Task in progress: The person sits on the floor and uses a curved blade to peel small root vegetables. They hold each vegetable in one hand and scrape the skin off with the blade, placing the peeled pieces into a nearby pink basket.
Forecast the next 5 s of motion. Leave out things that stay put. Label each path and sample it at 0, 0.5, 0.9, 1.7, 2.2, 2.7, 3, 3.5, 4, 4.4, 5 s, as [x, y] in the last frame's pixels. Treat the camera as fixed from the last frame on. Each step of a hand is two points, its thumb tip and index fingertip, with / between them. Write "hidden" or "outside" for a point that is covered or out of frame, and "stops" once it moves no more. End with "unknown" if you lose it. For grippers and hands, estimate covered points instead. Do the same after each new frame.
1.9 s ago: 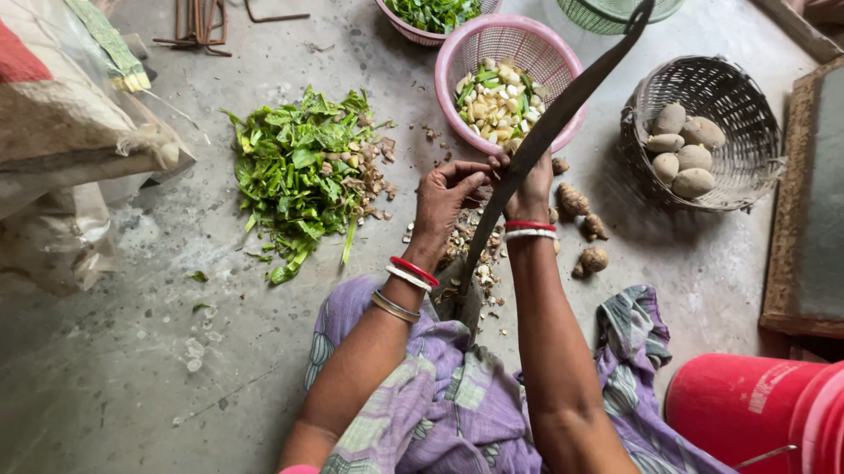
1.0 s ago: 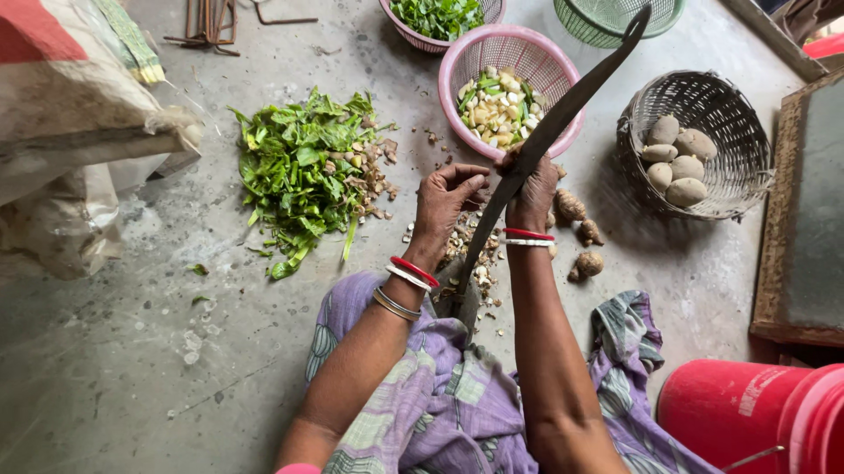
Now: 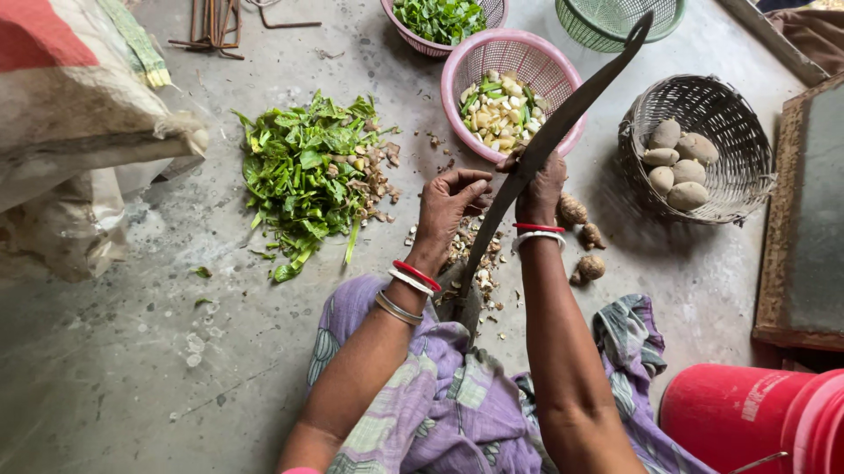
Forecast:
pink plastic basket of peeled vegetables: [513, 97] [513, 97] [513, 97] [513, 97] [513, 97] [513, 97] [513, 97] [513, 97] [529, 94] [538, 95] [538, 95]
left hand: [484, 181]/[489, 177] [484, 182]/[489, 176] [486, 182]/[491, 178] [482, 183]/[488, 178] [480, 182]/[486, 177] [482, 181]/[487, 176] [481, 181]/[486, 176] [474, 164]/[462, 151] [480, 127]/[496, 137] [432, 125]/[452, 128] [439, 180]/[453, 172]
right hand: [544, 139]/[528, 146] [549, 129]/[537, 133] [554, 126]/[536, 130] [542, 112]/[530, 119] [533, 130]/[517, 130] [536, 147]/[521, 152] [523, 134]/[511, 143] [538, 165]/[521, 168] [527, 145]/[514, 148] [528, 140]/[513, 145] [526, 136]/[513, 136]

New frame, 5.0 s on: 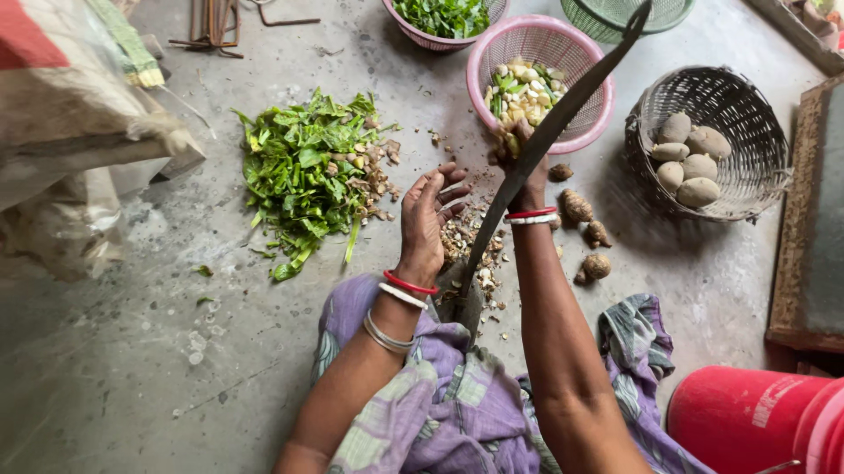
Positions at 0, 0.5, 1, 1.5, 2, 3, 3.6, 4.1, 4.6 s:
small yellow-green vegetable piece: [512, 144] [529, 177] [549, 215] [519, 214] [525, 209] [529, 195] [528, 188] [536, 196] [532, 193]
left hand: [438, 175]/[453, 168] [456, 171]/[468, 164] [528, 236]/[528, 207] [514, 218]/[514, 204] [515, 213]/[515, 203] [514, 197]/[514, 187] [514, 195]/[514, 185] [518, 206]/[511, 193] [517, 200]/[518, 186]
right hand: [528, 128]/[515, 129] [541, 138]/[519, 149] [583, 189]/[535, 185] [541, 223]/[537, 204] [532, 221]/[527, 198] [526, 205]/[529, 184] [524, 197]/[535, 181] [544, 211]/[542, 181] [534, 205]/[534, 180]

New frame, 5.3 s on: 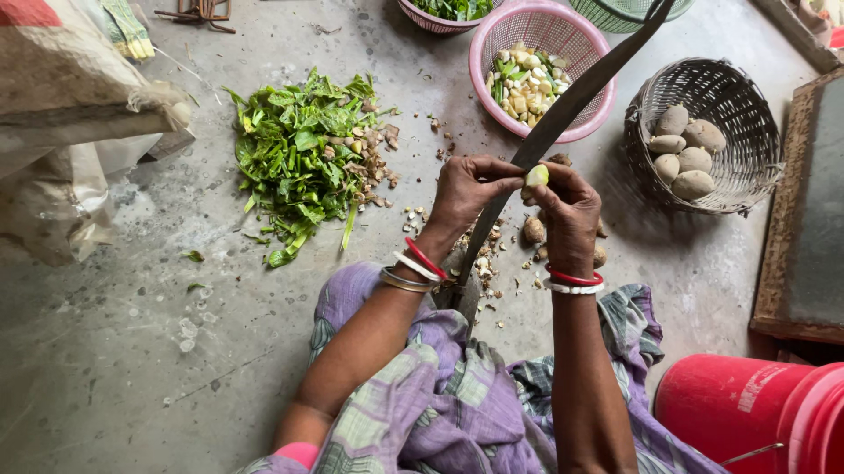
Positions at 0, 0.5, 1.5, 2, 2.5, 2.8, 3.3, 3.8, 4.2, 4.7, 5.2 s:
small yellow-green vegetable piece: [535, 178] [544, 169] [545, 178] [531, 179] [536, 170] [542, 172] [531, 183] [525, 187] [536, 184] [525, 194] [537, 215]
left hand: [520, 179]/[521, 167] [521, 174]/[522, 165] [519, 189]/[511, 186] [518, 193]/[520, 171] [520, 182]/[519, 169] [521, 183]/[520, 173] [515, 190]/[515, 178] [509, 186]/[511, 176] [498, 195]/[483, 206] [502, 177]/[511, 168] [472, 203]/[467, 203]
right hand: [537, 183]/[540, 162] [534, 177]/[547, 161] [559, 186]/[552, 163] [538, 188]/[538, 163] [539, 178]/[543, 160] [549, 176]/[543, 153] [537, 193]/[544, 166] [529, 193]/[537, 171] [547, 193]/[545, 168] [534, 203]/[533, 177] [547, 221]/[538, 196]

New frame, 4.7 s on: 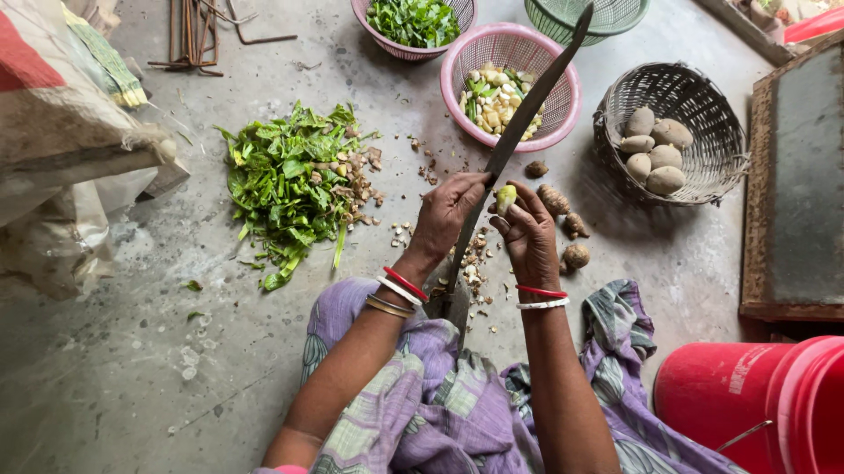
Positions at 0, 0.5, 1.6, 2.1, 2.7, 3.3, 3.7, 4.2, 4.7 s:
small yellow-green vegetable piece: [505, 198] [519, 217] [493, 188] [492, 187] [464, 181] [490, 196] [493, 191] [495, 184] [495, 182]
left hand: [478, 183]/[487, 174] [457, 211]/[453, 211] [490, 201]/[491, 178] [489, 200]/[492, 178] [454, 184]/[464, 169] [484, 204]/[487, 182] [487, 200]/[491, 181] [490, 193]/[491, 176] [487, 188]/[491, 170]
right hand: [514, 206]/[512, 182] [529, 222]/[518, 199] [499, 202]/[501, 184] [494, 200]/[498, 180] [499, 201]/[496, 180] [488, 215]/[496, 194] [494, 207]/[498, 187] [496, 200]/[499, 181] [498, 194]/[500, 178]

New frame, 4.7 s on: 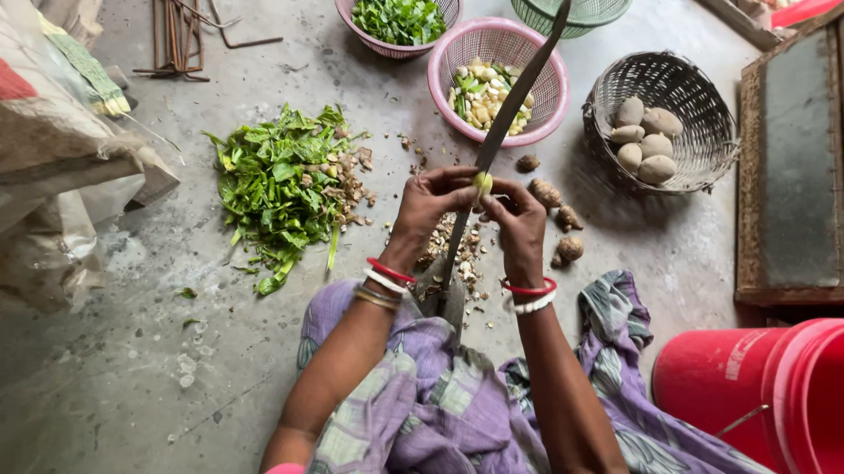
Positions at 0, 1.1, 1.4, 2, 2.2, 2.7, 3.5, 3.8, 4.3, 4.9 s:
small yellow-green vegetable piece: [483, 183] [475, 183] [478, 186] [483, 189] [483, 190] [487, 191] [652, 121] hidden hidden hidden
left hand: [474, 189]/[478, 171] [472, 184]/[473, 168] [474, 191]/[477, 173] [479, 187]/[477, 171] [479, 196]/[478, 183] [479, 194]/[480, 178] [469, 187]/[474, 181] [462, 184]/[468, 178] stops
right hand: [485, 195]/[487, 179] [489, 187]/[488, 174] [491, 194]/[493, 177] [489, 188]/[489, 170] [489, 201]/[490, 180] [489, 199]/[491, 180] [642, 115]/[642, 98] [613, 119]/[612, 93] [583, 241]/[584, 226] [611, 260]/[617, 240]

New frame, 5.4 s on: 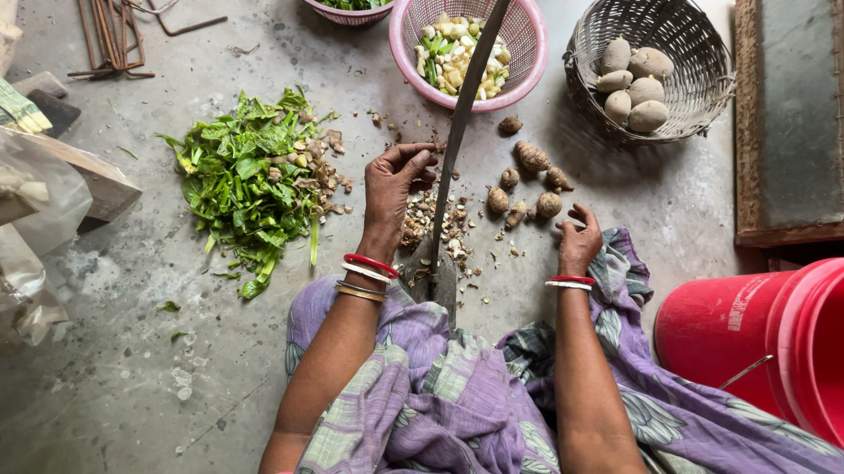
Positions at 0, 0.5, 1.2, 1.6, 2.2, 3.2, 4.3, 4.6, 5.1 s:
round brown taro with a side knob: [549, 204] [552, 205] [477, 187] [421, 189] [377, 160] [401, 170] [404, 168] [404, 168] [404, 161]
elongated ridged taro: [530, 157] [530, 157] [530, 157] [530, 157] [530, 157] [534, 183] [456, 208] stops
small slender pale taro: [516, 215] [516, 215] [516, 215] [516, 215] [516, 215] [516, 215] [521, 189] [549, 187] [575, 204]
left hand: [427, 154]/[431, 148] [425, 154]/[431, 148] [466, 194]/[451, 166] [444, 183]/[446, 151] [375, 158]/[393, 133] [391, 148]/[412, 151] [393, 150]/[408, 147] stops
right hand: [565, 213]/[576, 193] [536, 215]/[539, 198] [513, 177]/[506, 164] [468, 183]/[474, 168] [544, 186]/[548, 172] [550, 163]/[533, 164] [501, 198]/[506, 179] [539, 189]/[545, 168] [520, 168]/[548, 131]

